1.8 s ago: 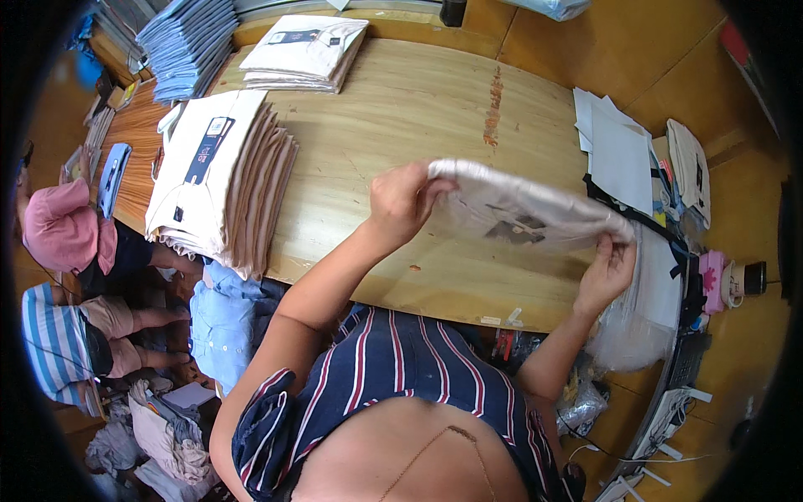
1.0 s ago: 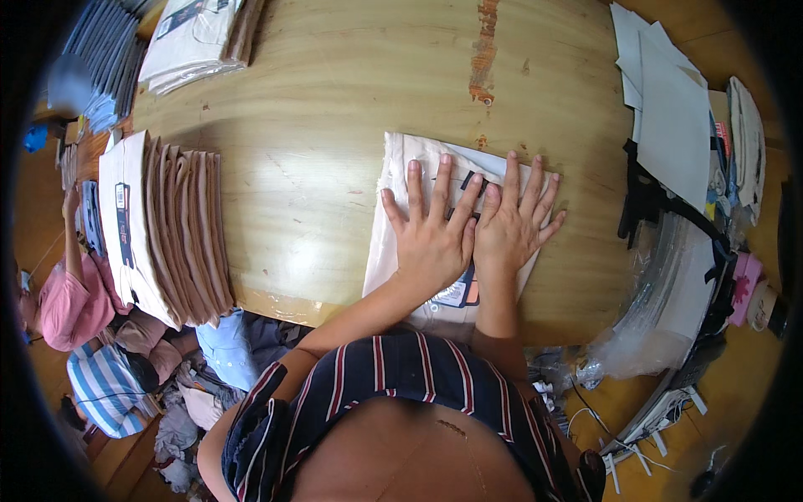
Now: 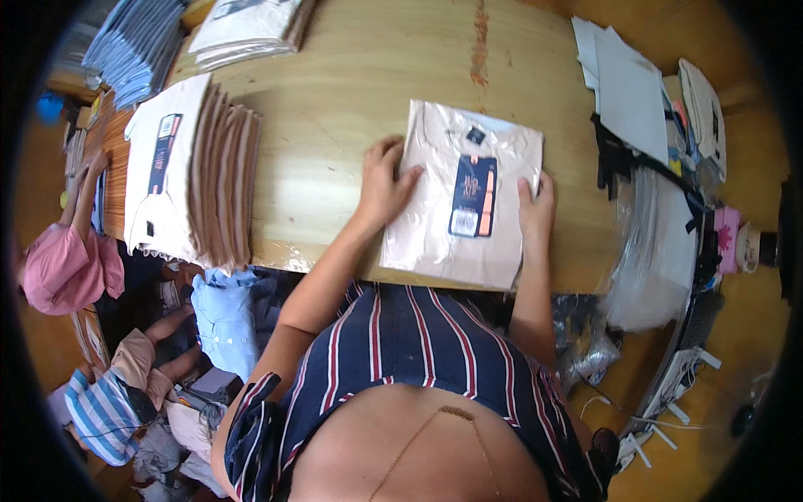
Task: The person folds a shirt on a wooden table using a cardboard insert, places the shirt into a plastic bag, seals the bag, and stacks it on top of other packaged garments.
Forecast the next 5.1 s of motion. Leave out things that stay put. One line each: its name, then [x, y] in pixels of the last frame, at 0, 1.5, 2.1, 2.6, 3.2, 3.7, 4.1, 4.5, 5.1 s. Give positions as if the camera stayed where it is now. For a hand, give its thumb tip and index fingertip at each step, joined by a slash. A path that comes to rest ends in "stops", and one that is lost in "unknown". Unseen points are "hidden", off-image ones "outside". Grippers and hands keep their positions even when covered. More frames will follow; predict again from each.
pale pink shirt packaged in clear plastic: [467, 195] outside stops
folded pale pink shirt with tags: [163, 157] [163, 157] [175, 156] [165, 159] [400, 147] [413, 148] stops
clear plastic bag: hidden hidden hidden hidden hidden [658, 260] [544, 188] [542, 183] [543, 173]
white paper sheet: hidden hidden hidden hidden [679, 243] [682, 260] [575, 180] [565, 163] [561, 153]
left hand: [416, 170]/[401, 142] [154, 86]/[144, 73] [155, 226]/[147, 227] [137, 226]/[125, 207] [339, 219]/[328, 212] [409, 209]/[398, 177] [516, 178]/[525, 135] [510, 172]/[526, 143] [536, 256]/[572, 230]
right hand: [521, 182]/[537, 172] [344, 65]/[346, 59] [200, 59]/[199, 64] [180, 219]/[175, 209] [546, 191]/[546, 186] [644, 295]/[644, 300] [483, 227]/[490, 210] [570, 268]/[586, 249] [567, 260]/[573, 252]

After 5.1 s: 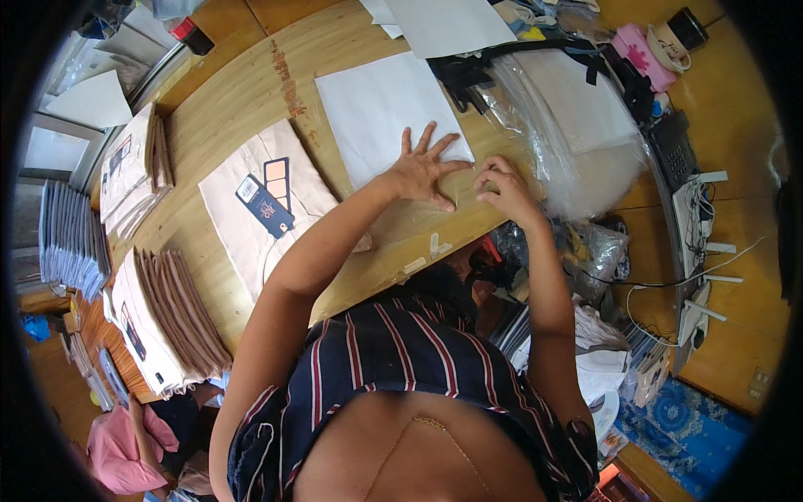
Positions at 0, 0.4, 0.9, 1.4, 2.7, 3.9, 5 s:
clear plastic bag: [401, 141] [401, 144] [397, 147] [412, 150] [451, 200] [304, 251] [276, 243]
white paper sheet: [389, 115] [387, 118] [384, 121] [392, 118] [454, 194] [577, 109] [562, 98]
left hand: [449, 213]/[467, 167] [459, 185]/[469, 164] [412, 187]/[420, 158] [425, 176]/[430, 149] [455, 178]/[445, 145] [233, 289]/[207, 283] [279, 127]/[290, 116]
right hand: [482, 196]/[482, 185] [490, 226]/[491, 224] [452, 211]/[451, 203] [485, 242]/[486, 237] [520, 262]/[524, 242] [491, 69]/[505, 51] [342, 403]/[289, 421]

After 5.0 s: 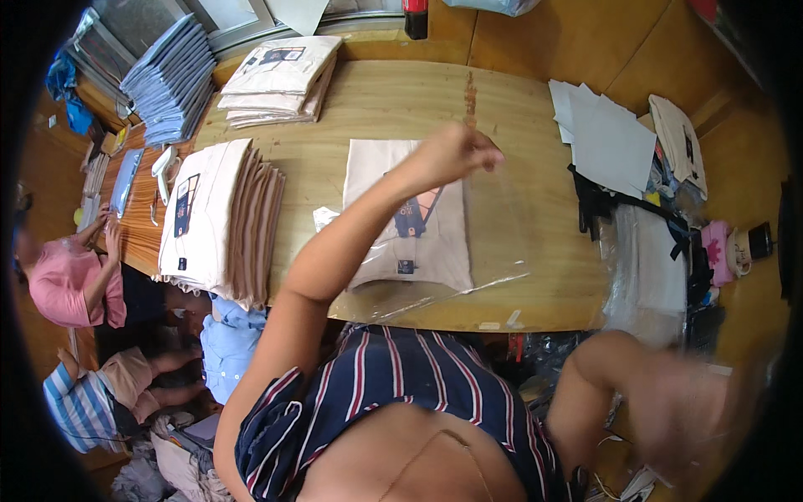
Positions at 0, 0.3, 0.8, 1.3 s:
clear plastic bag: [420, 238] [417, 177] [346, 130] [406, 67]
left hand: [493, 160]/[503, 159] [374, 76]/[415, 54] [280, 42]/[325, 7] [319, 59]/[318, 55]
right hand: [521, 388]/[508, 385] [533, 164]/[507, 132] [487, 116]/[440, 117] [472, 55]/[474, 41]

